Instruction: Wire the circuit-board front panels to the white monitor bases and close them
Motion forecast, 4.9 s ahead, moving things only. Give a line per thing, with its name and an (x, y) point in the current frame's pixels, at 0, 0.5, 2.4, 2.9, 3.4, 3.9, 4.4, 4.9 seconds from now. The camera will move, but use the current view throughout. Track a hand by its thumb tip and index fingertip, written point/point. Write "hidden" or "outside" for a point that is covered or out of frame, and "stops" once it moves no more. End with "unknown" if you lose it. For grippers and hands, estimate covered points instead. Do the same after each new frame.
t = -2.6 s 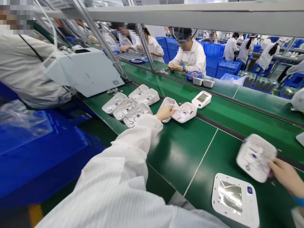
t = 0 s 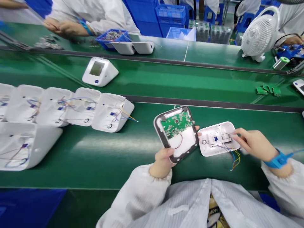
white front panel with screen and circuit board: (177, 134) (190, 128) hidden hidden (206, 139) (197, 132) (199, 133) (202, 133)
left hand: (173, 147)/(190, 125) (195, 140)/(202, 120) unknown
right hand: (234, 139)/(233, 139) (231, 166)/(225, 165) (209, 134)/(211, 138) (211, 134)/(212, 139) (211, 138)/(211, 122) (232, 140)/(232, 137) (215, 141)/(217, 145) (203, 143)/(204, 145)

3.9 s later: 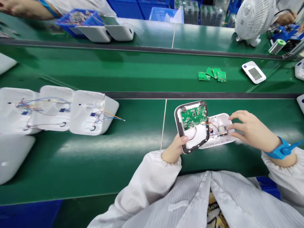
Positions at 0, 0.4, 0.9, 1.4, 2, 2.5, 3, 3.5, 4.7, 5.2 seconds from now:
white front panel with screen and circuit board: (192, 127) (194, 127) (196, 127) (195, 129) (203, 133) (211, 127) (214, 124) (208, 120) (206, 120) (207, 124)
left hand: (190, 137)/(200, 125) (195, 141)/(204, 126) (198, 151)/(205, 132) (197, 157)/(209, 135) (205, 157)/(211, 141) (203, 135)/(193, 139) (208, 153)/(203, 113) (205, 151)/(205, 115) (203, 144)/(207, 118) unknown
right hand: (229, 132)/(229, 129) (212, 136)/(214, 139) (199, 138)/(200, 140) (198, 139)/(200, 143) (202, 141)/(199, 124) (214, 134)/(215, 110) (210, 139)/(201, 139) (214, 120)/(213, 124) (210, 120)/(209, 125) (209, 120)/(211, 125)

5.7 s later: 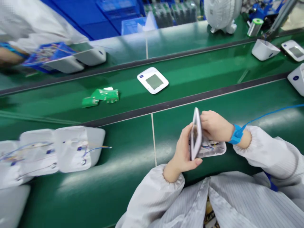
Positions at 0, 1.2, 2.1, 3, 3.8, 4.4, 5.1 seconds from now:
white front panel with screen and circuit board: (196, 134) (195, 154) (194, 152) (197, 151) (212, 153) (205, 146) (204, 143)
white monitor base with wires: (211, 146) (211, 146) (211, 146) (211, 146) (213, 159) (206, 148) (210, 142)
left hand: (202, 162)/(192, 124) (200, 178)/(187, 139) (191, 175)/(185, 131) (195, 178)/(188, 136) (205, 174)/(208, 144) (214, 153)/(192, 132) (197, 119)/(187, 110)
right hand: (200, 128)/(201, 131) (156, 98)/(156, 97) (200, 152)/(198, 154) (203, 145)/(204, 149) (225, 126)/(219, 126) (212, 142)/(209, 124) (211, 118)/(211, 117)

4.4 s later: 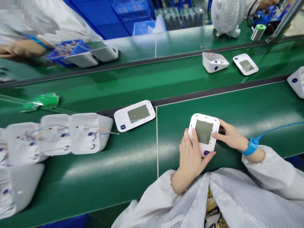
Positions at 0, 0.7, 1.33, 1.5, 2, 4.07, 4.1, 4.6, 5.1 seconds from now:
white front panel with screen and circuit board: (203, 134) (204, 131) (199, 130) (195, 132) (188, 125) (205, 54) stops
white monitor base with wires: (204, 139) (206, 135) (203, 133) (199, 136) (194, 129) (207, 63) stops
white monitor base with wires: (215, 62) (215, 62) (215, 62) (215, 62) (215, 62) (152, 69) (152, 69) (200, 119) (189, 130)
white front panel with screen and circuit board: (246, 64) (246, 64) (246, 64) (246, 64) (246, 64) (187, 66) (187, 64) (239, 92) (116, 136)
left hand: (211, 145)/(192, 124) (198, 112)/(189, 104) (208, 150)/(200, 116) (206, 146)/(200, 118) (209, 150)/(200, 118) unknown
right hand: (211, 134)/(208, 118) (211, 112)/(211, 113) (214, 123)/(219, 124) (198, 139)/(190, 122) (190, 147)/(184, 125) (188, 80)/(186, 76) (190, 77)/(187, 74) (247, 93)/(254, 83) (177, 134)/(178, 132)

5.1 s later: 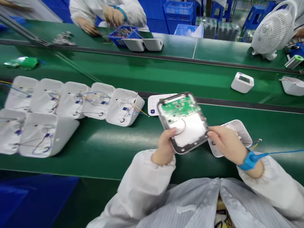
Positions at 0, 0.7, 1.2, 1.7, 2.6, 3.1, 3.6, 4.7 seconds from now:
white front panel with screen and circuit board: (183, 122) (188, 129) (202, 134) (205, 133) (210, 132) (208, 131) hidden (210, 133)
left hand: (180, 122)/(193, 113) (194, 140)/(199, 125) (205, 150)/(215, 140) (210, 150)/(218, 145) (214, 151)/(218, 147) (216, 148)/(221, 131) unknown
right hand: (206, 135)/(204, 133) (219, 134)/(214, 135) (208, 140)/(205, 144) (209, 140)/(207, 144) (215, 137)/(211, 136) (238, 137)/(240, 123) (234, 135)/(231, 135) (218, 130)/(219, 134)

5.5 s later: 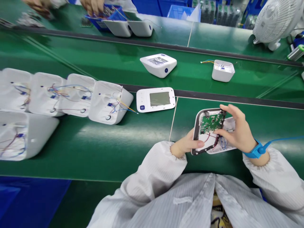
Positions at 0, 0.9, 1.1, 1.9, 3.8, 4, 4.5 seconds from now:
white front panel with screen and circuit board: (209, 130) (193, 132) (198, 133) (209, 145) (213, 121) (215, 122) (219, 124)
white monitor base with wires: (223, 71) (223, 71) (204, 67) (261, 115) (266, 120) stops
right hand: (214, 131)/(221, 108) (205, 120)/(198, 113) (216, 80)/(211, 69) (240, 115)/(248, 116) (217, 120)/(217, 126) (214, 133)/(218, 127) (222, 133)/(217, 134)

